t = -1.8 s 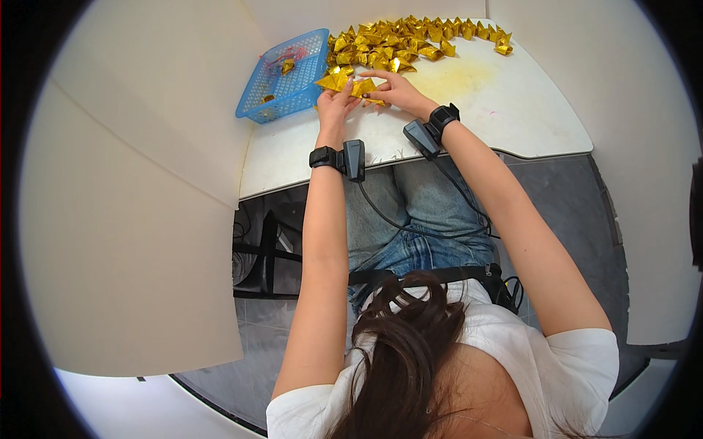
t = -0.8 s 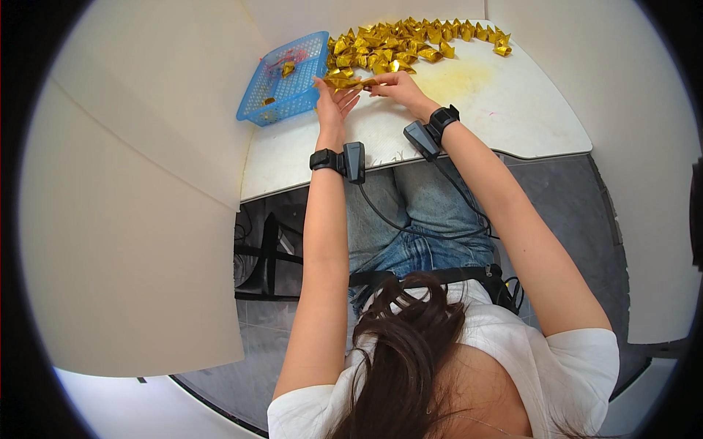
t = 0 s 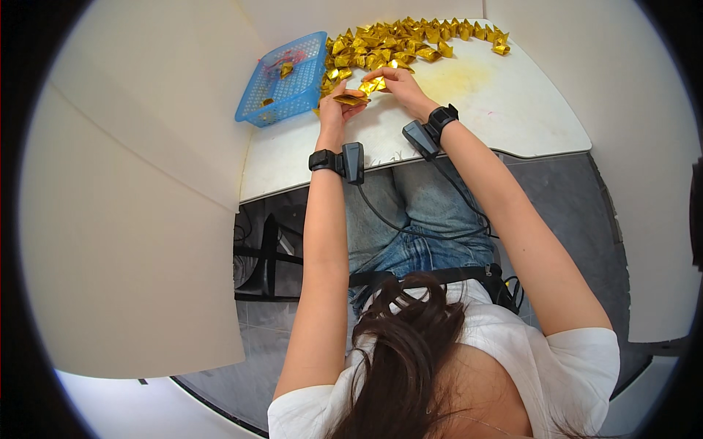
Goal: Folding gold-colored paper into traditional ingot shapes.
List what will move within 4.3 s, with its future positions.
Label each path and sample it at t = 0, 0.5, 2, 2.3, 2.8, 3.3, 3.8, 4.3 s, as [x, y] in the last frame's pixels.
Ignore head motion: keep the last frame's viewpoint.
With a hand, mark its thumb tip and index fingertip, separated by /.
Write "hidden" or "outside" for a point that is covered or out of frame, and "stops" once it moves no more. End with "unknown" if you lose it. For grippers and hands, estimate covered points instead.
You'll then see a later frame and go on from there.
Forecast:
left hand: [342, 81]/[358, 92] [367, 94]/[368, 91] [359, 91]/[363, 84] [359, 90]/[363, 84] [359, 91]/[361, 83] [369, 96]/[363, 82] [366, 100]/[360, 80] [352, 93]/[344, 81]
right hand: [382, 80]/[365, 78] [384, 68]/[374, 59] [378, 82]/[371, 85] [377, 78]/[368, 83] [371, 87]/[364, 77] [372, 84]/[365, 77] [371, 88]/[365, 78] [372, 92]/[367, 88]

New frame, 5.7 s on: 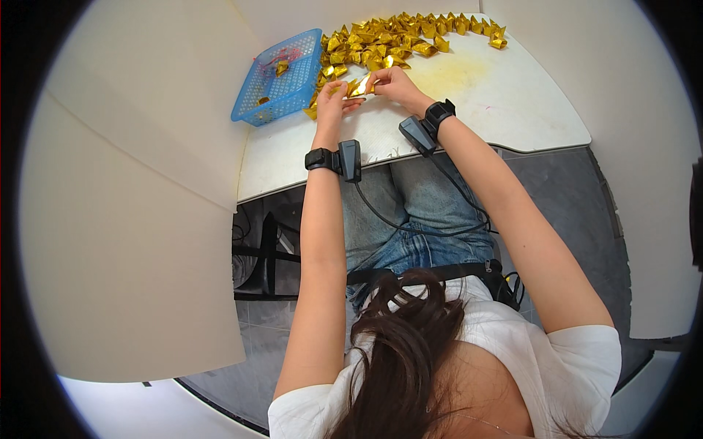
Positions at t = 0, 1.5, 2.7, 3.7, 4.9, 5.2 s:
left hand: [347, 82]/[346, 82] [352, 83]/[346, 82] [359, 91]/[351, 80] [347, 78]/[355, 75] stops
right hand: [376, 92]/[367, 91] [374, 92]/[366, 92] [367, 84]/[361, 58] [371, 73]/[372, 65] [364, 89]/[356, 78] [365, 89]/[357, 79]

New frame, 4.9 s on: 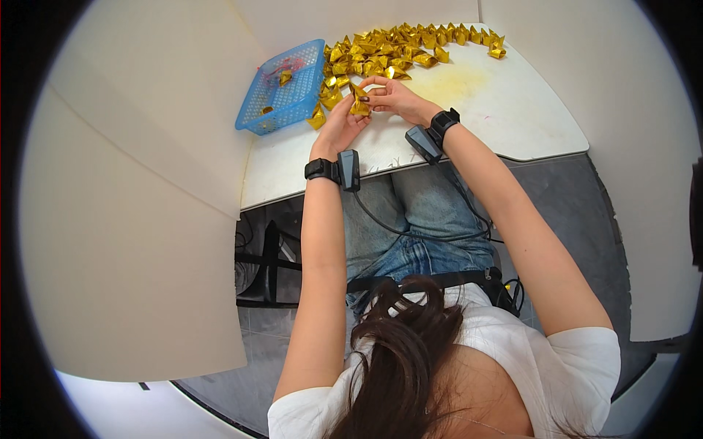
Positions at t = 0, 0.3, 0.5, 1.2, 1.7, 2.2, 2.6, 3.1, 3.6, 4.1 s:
gold paper ingot: [359, 101] [359, 99] [356, 99] [357, 97] [358, 99] [360, 107] [362, 102] [359, 92] [352, 90] [372, 79]
left hand: [350, 94]/[361, 95] [349, 94]/[360, 94] [347, 95]/[356, 92] [343, 90]/[354, 89] [337, 89]/[350, 90] [342, 88]/[358, 86] [337, 88]/[350, 85] [344, 92]/[349, 83] [342, 95]/[339, 87] [326, 91]/[330, 88]
right hand: [366, 100]/[359, 89] [367, 100]/[359, 89] [367, 101]/[357, 89] [369, 86]/[355, 83] [374, 78]/[356, 85] [373, 80]/[357, 86] [373, 78]/[358, 86] [377, 78]/[365, 83] [368, 96]/[365, 88] [381, 80]/[385, 75]

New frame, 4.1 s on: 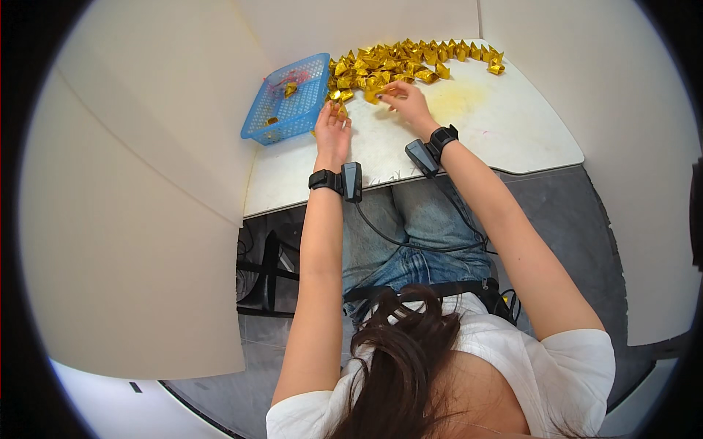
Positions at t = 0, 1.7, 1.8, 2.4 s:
gold paper ingot: [375, 93] [362, 79] [360, 84] [360, 84]
left hand: [330, 104]/[333, 101] [355, 103]/[352, 103] [353, 104]/[350, 102] [344, 108]/[343, 104]
right hand: [383, 95]/[388, 89] [390, 98]/[379, 86] [388, 101]/[376, 88] [407, 96]/[398, 92]

